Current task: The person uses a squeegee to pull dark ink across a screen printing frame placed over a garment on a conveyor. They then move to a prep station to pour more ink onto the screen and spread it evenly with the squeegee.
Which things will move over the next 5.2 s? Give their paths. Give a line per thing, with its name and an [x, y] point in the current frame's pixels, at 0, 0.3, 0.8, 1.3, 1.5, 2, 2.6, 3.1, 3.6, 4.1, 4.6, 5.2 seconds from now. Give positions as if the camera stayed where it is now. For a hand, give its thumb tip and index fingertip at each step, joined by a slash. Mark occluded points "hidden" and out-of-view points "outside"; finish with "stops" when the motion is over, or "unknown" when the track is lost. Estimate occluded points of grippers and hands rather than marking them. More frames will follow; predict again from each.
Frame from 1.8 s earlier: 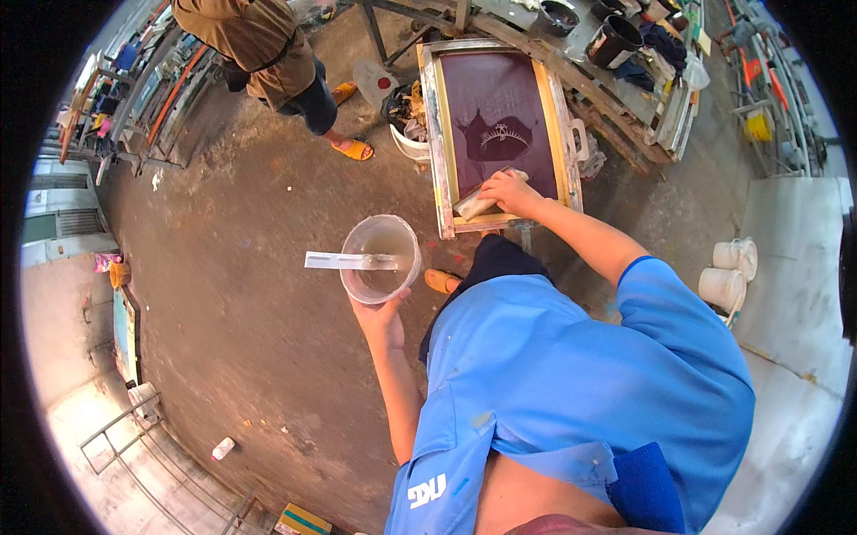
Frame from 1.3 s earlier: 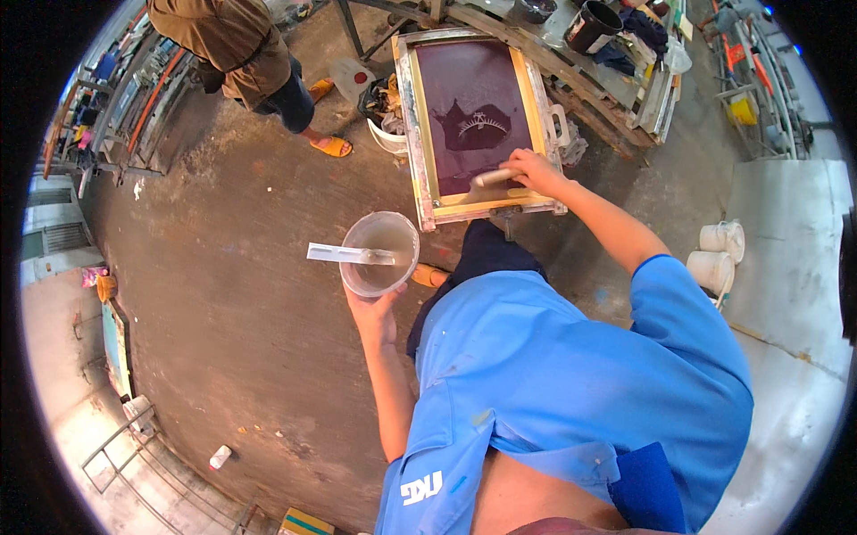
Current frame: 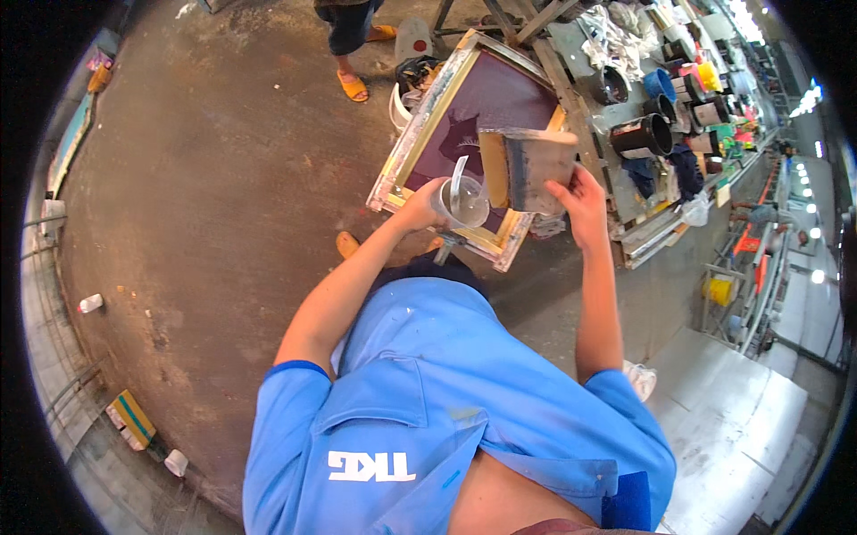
clear plastic cup with stirrer: [462, 202] [509, 178] [531, 148] [487, 134] [476, 134] [482, 149] [491, 138] [512, 88] [495, 140] [524, 113] [386, 100] [323, 149]
wooden squeegee with yellow blade: [528, 170] [591, 199] [610, 190] [600, 185] [588, 178] [615, 175] [603, 172] [579, 176] [610, 169] [582, 179] [461, 198] [430, 193]
left hand: [450, 225]/[454, 180] [502, 209]/[499, 158] [539, 177]/[521, 122] [499, 165]/[471, 102] [489, 171]/[459, 106] [483, 185]/[461, 127] [492, 176]/[474, 111] [510, 133]/[488, 57] [502, 169]/[473, 113] [528, 156]/[498, 84] [399, 141]/[358, 85] [334, 188]/[293, 140]
right hand: [549, 186]/[554, 163] [584, 233]/[619, 219] [601, 227]/[625, 210] [591, 215]/[607, 195] [586, 215]/[602, 195] [617, 212]/[641, 193] [606, 209]/[629, 187] [582, 207]/[596, 187] [594, 204]/[615, 192] [589, 220]/[597, 197] [480, 214]/[473, 195] [441, 198]/[424, 191]

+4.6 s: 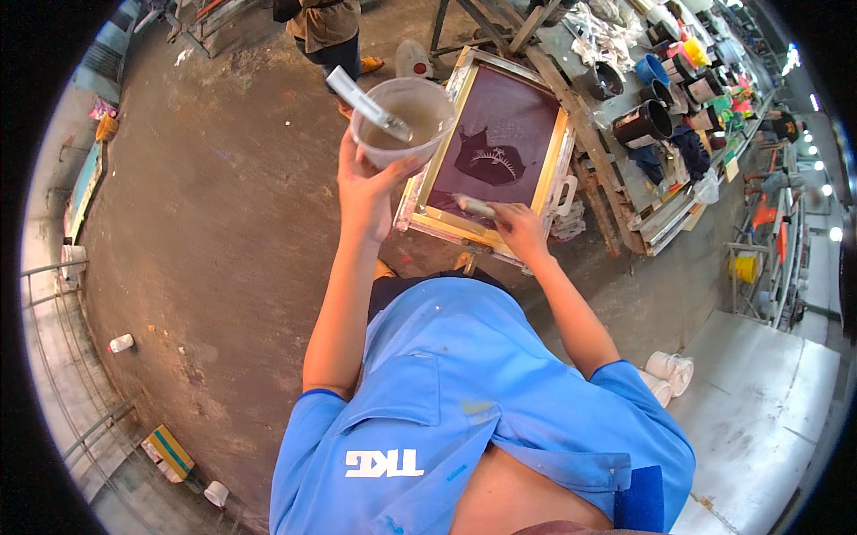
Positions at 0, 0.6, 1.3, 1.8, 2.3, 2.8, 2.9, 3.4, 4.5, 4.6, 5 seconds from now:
clear plastic cup with stirrer: [402, 124] [349, 176] [395, 184] [407, 235] [467, 216] [550, 135] [555, 127] [553, 95] [506, 123] [508, 125] [527, 88]
wooden squeegee with yellow blade: [482, 209] [452, 208] [482, 214] [483, 211] [529, 169] [649, 165] [650, 164] [659, 151] [631, 150] [628, 148] [609, 158]
left hand: [419, 160]/[374, 114] [364, 210]/[319, 170] [402, 216]/[376, 177] [410, 258]/[388, 227] [461, 239]/[453, 198] [555, 162]/[540, 110] [564, 151]/[544, 98] [573, 133]/[533, 69] [515, 164]/[485, 104] [516, 162]/[488, 103] [541, 128]/[507, 63]
right hand: [502, 222]/[493, 204] [463, 212]/[445, 207] [492, 224]/[489, 208] [484, 209]/[477, 200] [553, 171]/[548, 151] [642, 200]/[678, 188] [641, 197]/[672, 185] [649, 188]/[670, 174] [643, 185]/[664, 161] [642, 185]/[661, 160] [615, 192]/[633, 170]

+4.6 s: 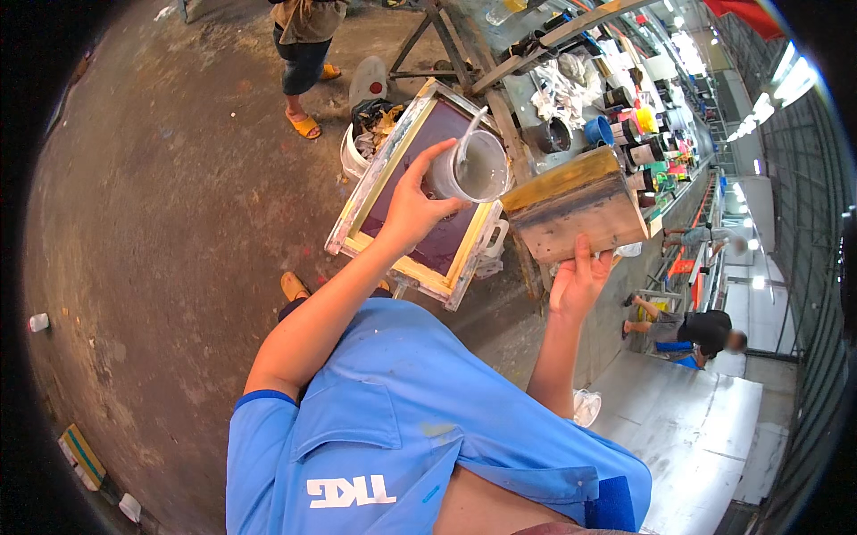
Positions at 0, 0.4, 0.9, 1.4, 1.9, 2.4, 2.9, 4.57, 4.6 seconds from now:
clear plastic cup with stirrer: [469, 167] [502, 138] [441, 111] [335, 159] [314, 174] [353, 166] [355, 213] [481, 105] [479, 104]
wooden squeegee with yellow blade: [574, 206] [556, 210] [460, 230] [389, 224] [391, 241] [426, 269] [422, 253] [567, 174] [569, 175]
left hand: [469, 204]/[454, 142] [504, 178]/[489, 109] [441, 157]/[405, 91] [326, 205]/[289, 157] [303, 219]/[265, 174] [330, 216]/[293, 162] [330, 264]/[307, 207] [489, 146]/[465, 82] [484, 147]/[460, 81]
right hand: [582, 240]/[603, 220] [554, 243]/[573, 225] [472, 249]/[477, 231] [397, 239]/[393, 221] [399, 246]/[385, 238] [437, 278]/[426, 265] [420, 256]/[417, 245] [569, 208]/[586, 191] [567, 209]/[584, 191]

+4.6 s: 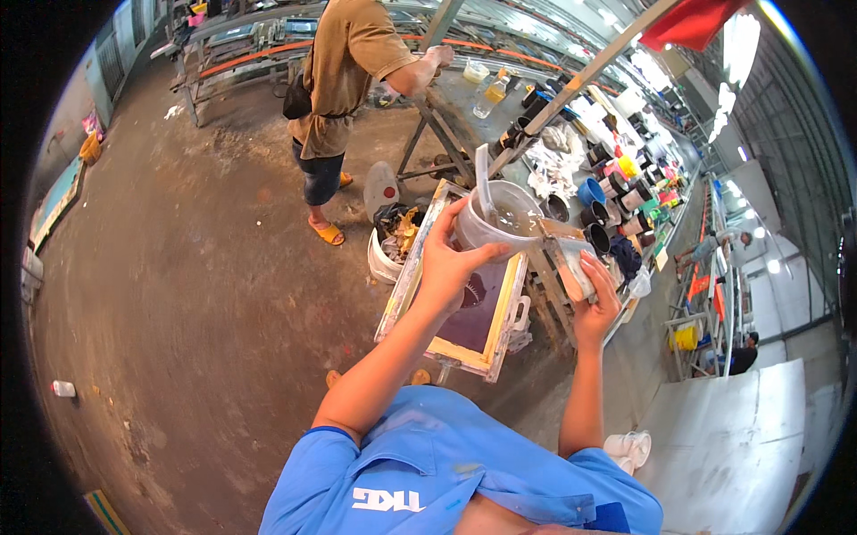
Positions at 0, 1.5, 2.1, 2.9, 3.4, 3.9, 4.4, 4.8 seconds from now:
clear plastic cup with stirrer: [499, 221] [502, 212] [559, 300] [593, 293] stops
wooden squeegee with yellow blade: [570, 258] [543, 298] [596, 355] [610, 331] stops
plastic cup of dark ink: [554, 209] [554, 209] [554, 209] [554, 209] [554, 209] [553, 213] [546, 258] [539, 346]
white ink spatula: hidden hidden [543, 199] [543, 199] [543, 199] [540, 201] [530, 245] [544, 266]
left hand: [508, 252]/[480, 201] [500, 252]/[468, 197] [549, 323]/[534, 284] [551, 307]/[549, 278] [502, 285]/[486, 264] [538, 232]/[518, 204] [524, 272]/[512, 250] [510, 355]/[493, 330]
right hand: [576, 281]/[585, 264] [538, 317]/[545, 303] [584, 359]/[573, 352] [602, 334]/[595, 333] [619, 344]/[604, 344] [570, 426]/[556, 425] [581, 328]/[581, 318] [512, 336]/[506, 322]

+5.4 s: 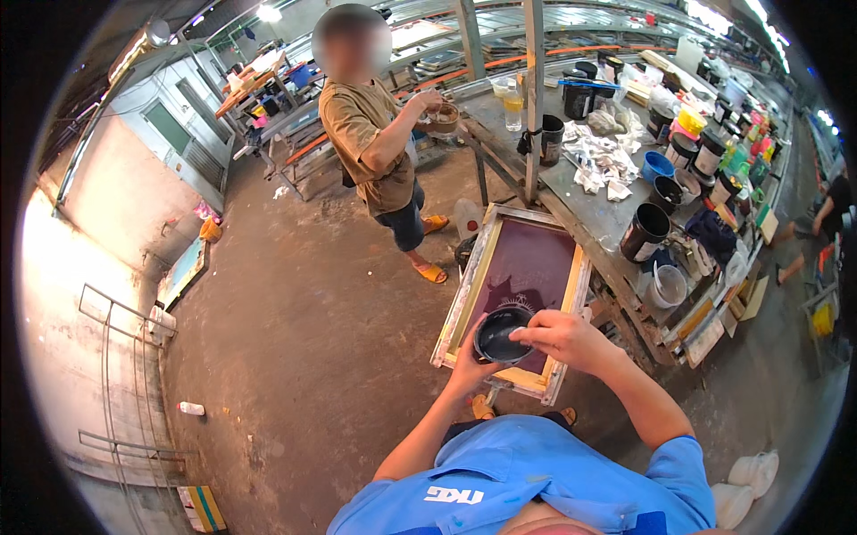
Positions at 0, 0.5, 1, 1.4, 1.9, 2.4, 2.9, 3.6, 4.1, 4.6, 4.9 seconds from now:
plastic cup of dark ink: [503, 336] [504, 327] [500, 323] [524, 326] [561, 338] [589, 285] [620, 253] [634, 248] [632, 242] [622, 240] [597, 279]
white ink spatula: [520, 334] [512, 308] [508, 326] [527, 320] [576, 309] [582, 256] [612, 226] [628, 219] [627, 213] [615, 211] [591, 251]
black ink jar with label: [644, 233] [644, 233] [644, 233] [644, 233] [644, 233] [640, 231] [657, 217] [654, 220] [653, 217] [643, 209] [637, 217]
left hand: [508, 364]/[487, 319] [502, 358]/[485, 312] [509, 355]/[492, 306] [527, 357]/[517, 309] [561, 374]/[545, 330] [586, 318]/[552, 294] [620, 278]/[581, 257] [635, 270]/[598, 246] [633, 264]/[598, 241] [622, 268]/[586, 246] [598, 313]/[558, 292]
right hand: [534, 342]/[521, 336] [545, 315]/[540, 309] [545, 327]/[541, 319] [557, 320]/[556, 315] [627, 269]/[648, 244] [640, 249]/[647, 217] [653, 235]/[663, 189] [660, 236]/[664, 190] [658, 235]/[659, 193] [642, 224]/[654, 194] [630, 226]/[652, 204]

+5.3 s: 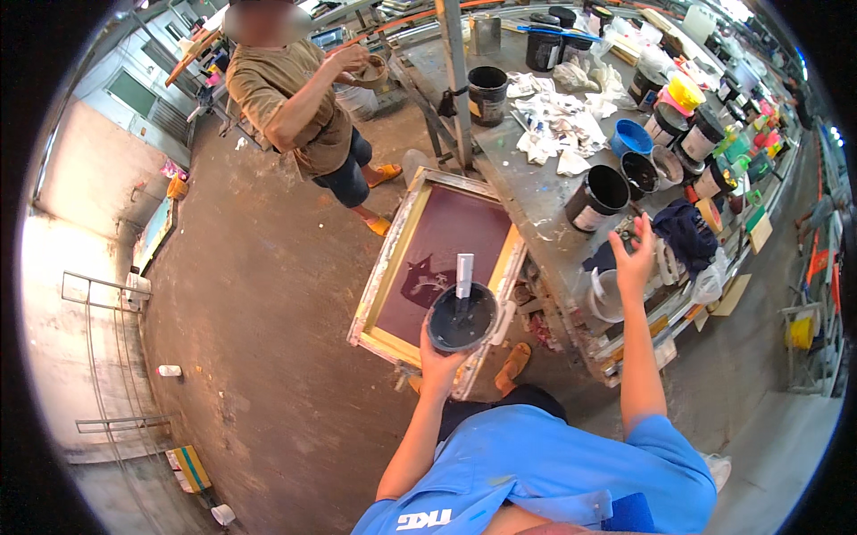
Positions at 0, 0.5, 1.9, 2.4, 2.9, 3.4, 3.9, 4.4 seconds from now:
plastic cup of dark ink: [462, 318] [413, 347] [384, 321] [395, 326] [399, 323] stops
white ink spatula: [463, 280] [416, 339] [386, 335] [386, 322] [412, 330] [393, 331] [413, 319] [408, 339]
left hand: [479, 346]/[441, 307] [414, 375]/[399, 325] [390, 353]/[373, 311] [398, 351]/[378, 304] [401, 355]/[383, 308] [401, 353]/[386, 305] [403, 358]/[388, 309] [406, 359]/[390, 314]
right hand: [605, 237]/[638, 215] [421, 338]/[420, 327] [386, 339]/[385, 330] [401, 328]/[401, 321] [421, 330]/[419, 321] [404, 327]/[400, 320] [420, 322]/[420, 317] [416, 331]/[415, 324]

